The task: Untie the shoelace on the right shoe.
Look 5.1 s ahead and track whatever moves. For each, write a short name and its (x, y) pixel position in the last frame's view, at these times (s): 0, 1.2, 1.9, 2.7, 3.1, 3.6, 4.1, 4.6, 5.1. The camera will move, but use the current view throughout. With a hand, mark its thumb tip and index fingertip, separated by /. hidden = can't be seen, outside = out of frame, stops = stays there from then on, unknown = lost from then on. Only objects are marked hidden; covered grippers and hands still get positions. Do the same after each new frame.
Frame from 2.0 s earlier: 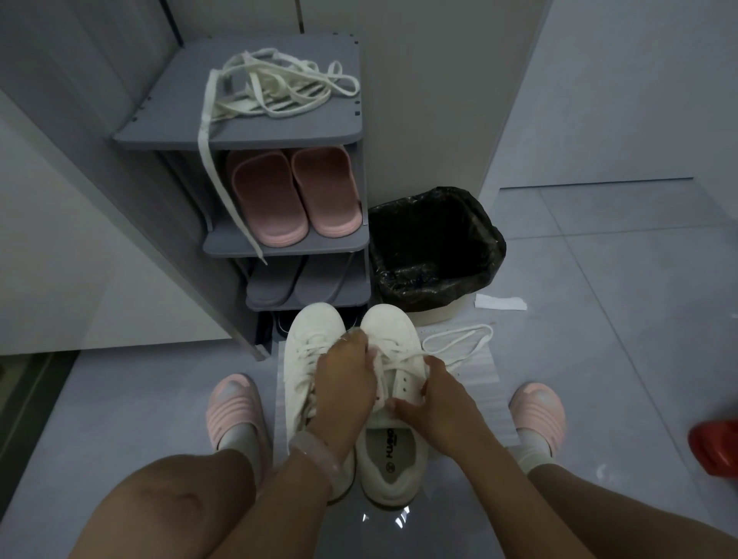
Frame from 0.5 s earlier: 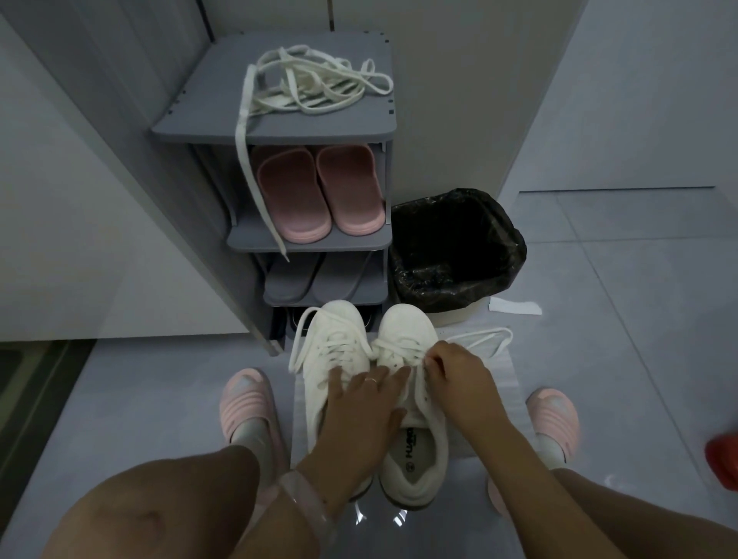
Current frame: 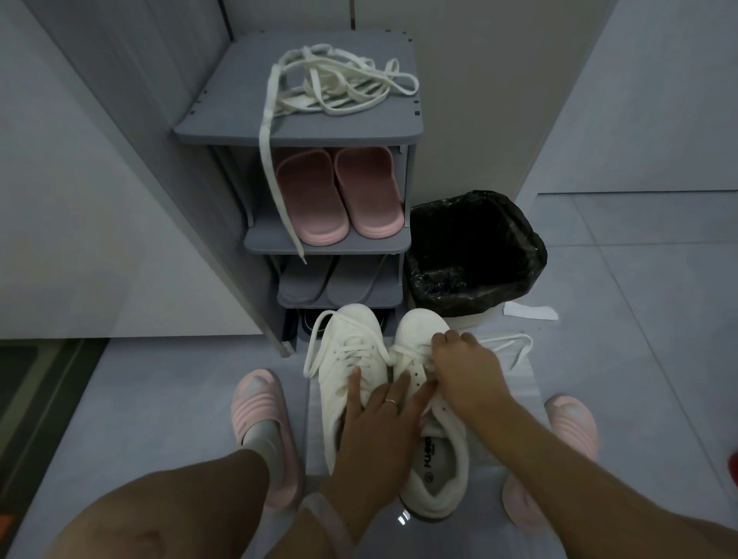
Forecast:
white shoelace: (409, 357) (438, 361) (428, 351) (444, 348) (440, 349) (432, 353) (484, 325) (473, 346) (477, 349)
left hand: (423, 416)/(427, 391) (417, 413)/(435, 370) (408, 424)/(431, 370) (403, 418)/(427, 366) (405, 417)/(426, 366) (407, 418)/(427, 367) (416, 381)/(419, 353) (422, 358)/(420, 352) (427, 358)/(417, 369)
right hand: (445, 356)/(438, 338) (455, 371)/(460, 362) (451, 325)/(454, 333) (462, 325)/(461, 335) (475, 305)/(468, 309) (447, 349)/(453, 353) (580, 261)/(571, 264) (437, 431)/(434, 350) (439, 432)/(425, 366)

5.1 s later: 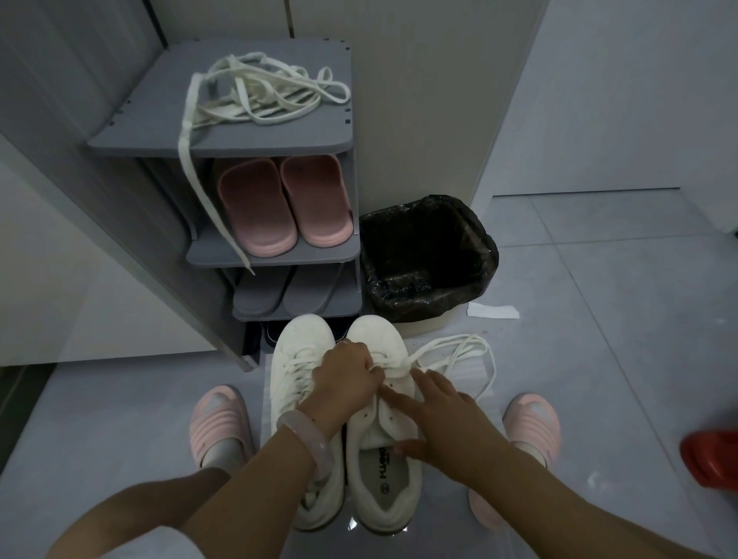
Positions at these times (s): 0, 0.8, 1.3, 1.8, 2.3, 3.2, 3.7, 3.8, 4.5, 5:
white shoelace: (427, 355) (414, 359) (400, 363) (397, 363) (388, 358) (395, 341) (413, 369) (417, 369) (430, 360) (408, 365)
left hand: (378, 367)/(367, 378) (365, 361)/(354, 357) (354, 340)/(350, 326) (335, 315)/(346, 315) (277, 335)/(283, 331) (382, 423)/(389, 384) (390, 383)/(392, 358) (397, 381)/(399, 357) (400, 414)/(401, 380) (400, 414)/(401, 382)
right hand: (389, 441)/(376, 375) (380, 440)/(376, 379) (380, 442)/(376, 381) (380, 440)/(375, 380) (416, 355)/(402, 348) (430, 288)/(435, 280) (436, 337)/(425, 332) (420, 365)/(411, 347) (466, 313)/(453, 314) (416, 359)/(410, 342)

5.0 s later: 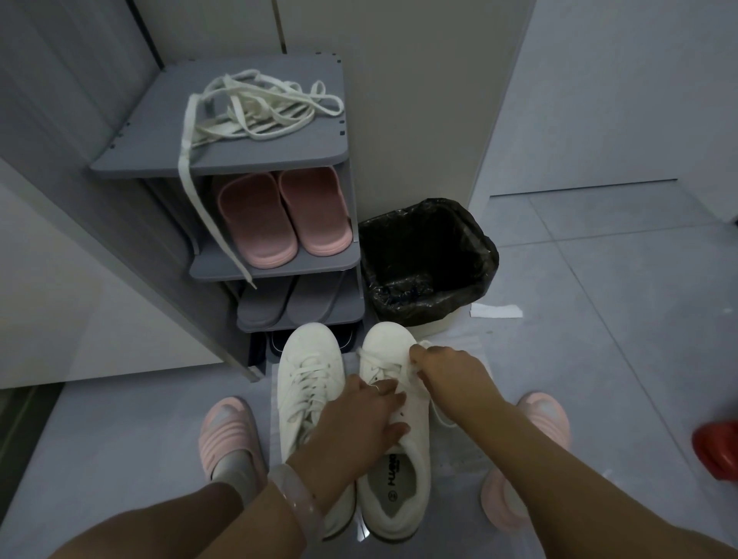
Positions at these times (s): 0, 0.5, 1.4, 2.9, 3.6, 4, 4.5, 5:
white shoelace: (413, 369) (429, 356) (416, 374) (356, 337) (358, 344) (333, 298) (345, 390) (320, 299)
left hand: (407, 419)/(406, 387) (404, 423)/(404, 386) (402, 434)/(407, 385) (337, 303)/(331, 310) (363, 358)/(362, 353) (297, 261)/(319, 271) (348, 386)/(337, 424) (231, 270)/(250, 279)
right hand: (421, 363)/(414, 346) (484, 292)/(476, 296) (420, 356)/(424, 370) (378, 417)/(392, 359) (379, 415)/(391, 358) (377, 417)/(393, 360) (337, 376)/(331, 335) (411, 308)/(398, 324)

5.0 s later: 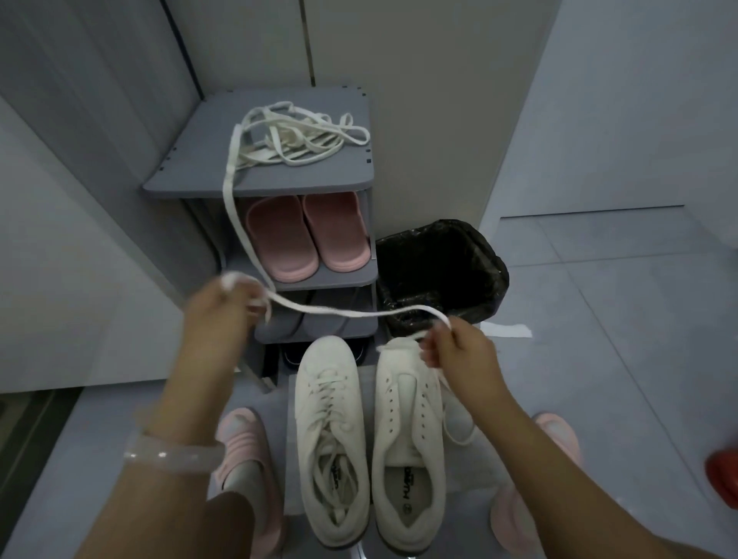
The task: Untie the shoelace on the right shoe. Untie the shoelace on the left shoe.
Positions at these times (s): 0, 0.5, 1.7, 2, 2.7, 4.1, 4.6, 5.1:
white sneaker: (331, 440) (331, 440) (331, 440) (331, 440) (331, 440) (377, 447) (370, 447) (370, 446)
white shoelace: (344, 312) (356, 362) (385, 367) (390, 386) (415, 309) stops
white shoelace: (327, 417) (327, 417) (327, 417) (327, 417) (327, 417) (327, 417) (365, 424) (364, 426)
left hand: (265, 284)/(283, 292) (371, 376)/(399, 375) (373, 312)/(379, 362) (376, 352)/(371, 374) (337, 335)/(350, 341) (366, 424)/(355, 429) (354, 422)/(360, 407) (336, 410)/(336, 421)
right hand: (428, 323)/(415, 338) (369, 336)/(363, 372) (397, 334)/(359, 347) (389, 380)/(368, 375) (426, 341)/(425, 336) (442, 422)/(428, 401) (382, 425)/(393, 428) (405, 408)/(406, 416)

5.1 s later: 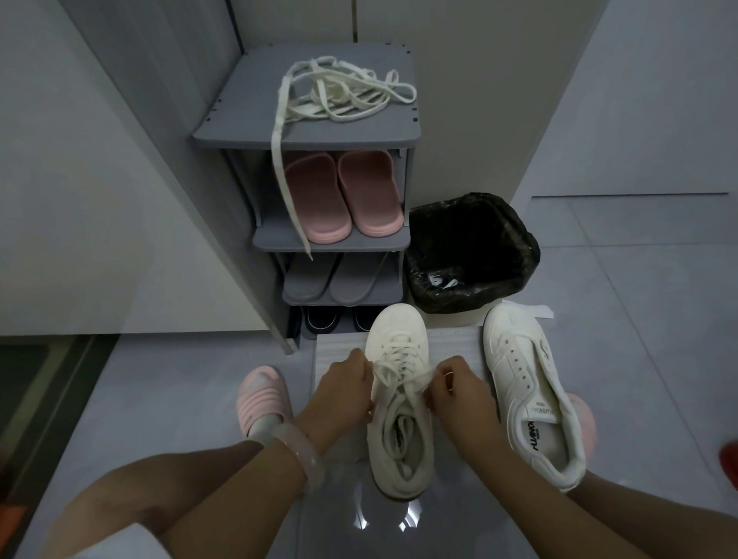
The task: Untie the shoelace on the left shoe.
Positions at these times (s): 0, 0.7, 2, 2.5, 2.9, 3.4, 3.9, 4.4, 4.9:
white sneaker: (399, 401) (400, 391) (401, 390) stops
white shoelace: (400, 378) (405, 368) (408, 367) (407, 361) (394, 357) (382, 344) (407, 362) stops
left hand: (366, 367)/(366, 377) (385, 364)/(375, 367) (386, 362)/(374, 378) (392, 355)/(382, 365) (380, 340)/(376, 342) (312, 272)/(317, 281) (389, 364)/(388, 371) (378, 347)/(362, 335) (398, 378)/(383, 367)
right hand: (433, 369)/(433, 378) (429, 370)/(432, 376) (414, 375)/(430, 360) (415, 389)/(427, 394) (417, 392)/(427, 388) (429, 394)/(434, 390) (430, 396)/(436, 390) (428, 357)/(430, 342) (419, 359)/(418, 357)

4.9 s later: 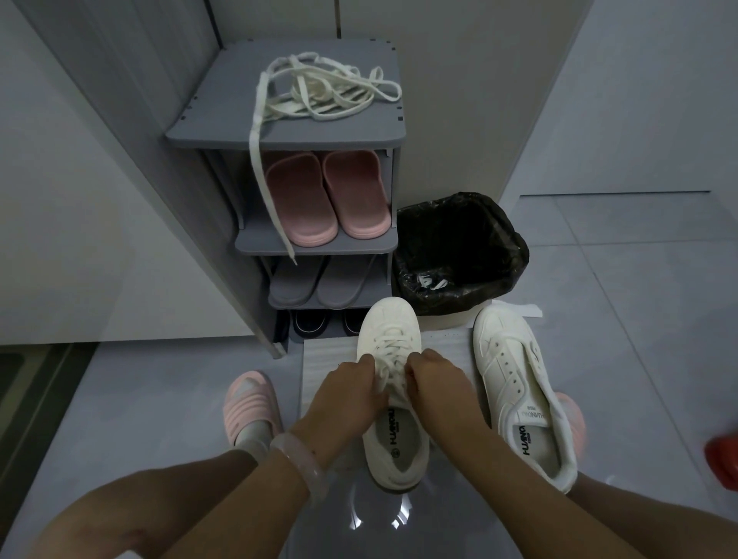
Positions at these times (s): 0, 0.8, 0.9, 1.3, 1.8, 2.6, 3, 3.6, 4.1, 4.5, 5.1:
white sneaker: (393, 394) (393, 398) (393, 397) (398, 395) (390, 416) (390, 400) stops
white shoelace: (392, 364) (391, 370) (391, 367) (398, 359) (391, 376) (395, 363) (406, 364) (422, 356) (401, 364) (385, 357) (388, 360)
left hand: (387, 384)/(371, 373) (386, 391)/(370, 387) (388, 389)/(372, 386) (391, 393)/(386, 352) (380, 411)/(382, 354) (381, 400)/(381, 350) (386, 389)/(386, 348) (386, 378)/(390, 349) (388, 362)/(382, 362) (352, 300)/(350, 303) (358, 349)/(357, 313)
right hand: (408, 364)/(407, 362) (402, 368)/(407, 365) (400, 372)/(404, 371) (408, 363)/(412, 364) (405, 364)/(410, 366) (412, 360)/(414, 358) (452, 332)/(447, 329) (509, 283)/(504, 283) (390, 380)/(411, 345) (392, 383)/(428, 336) (393, 383)/(426, 348)

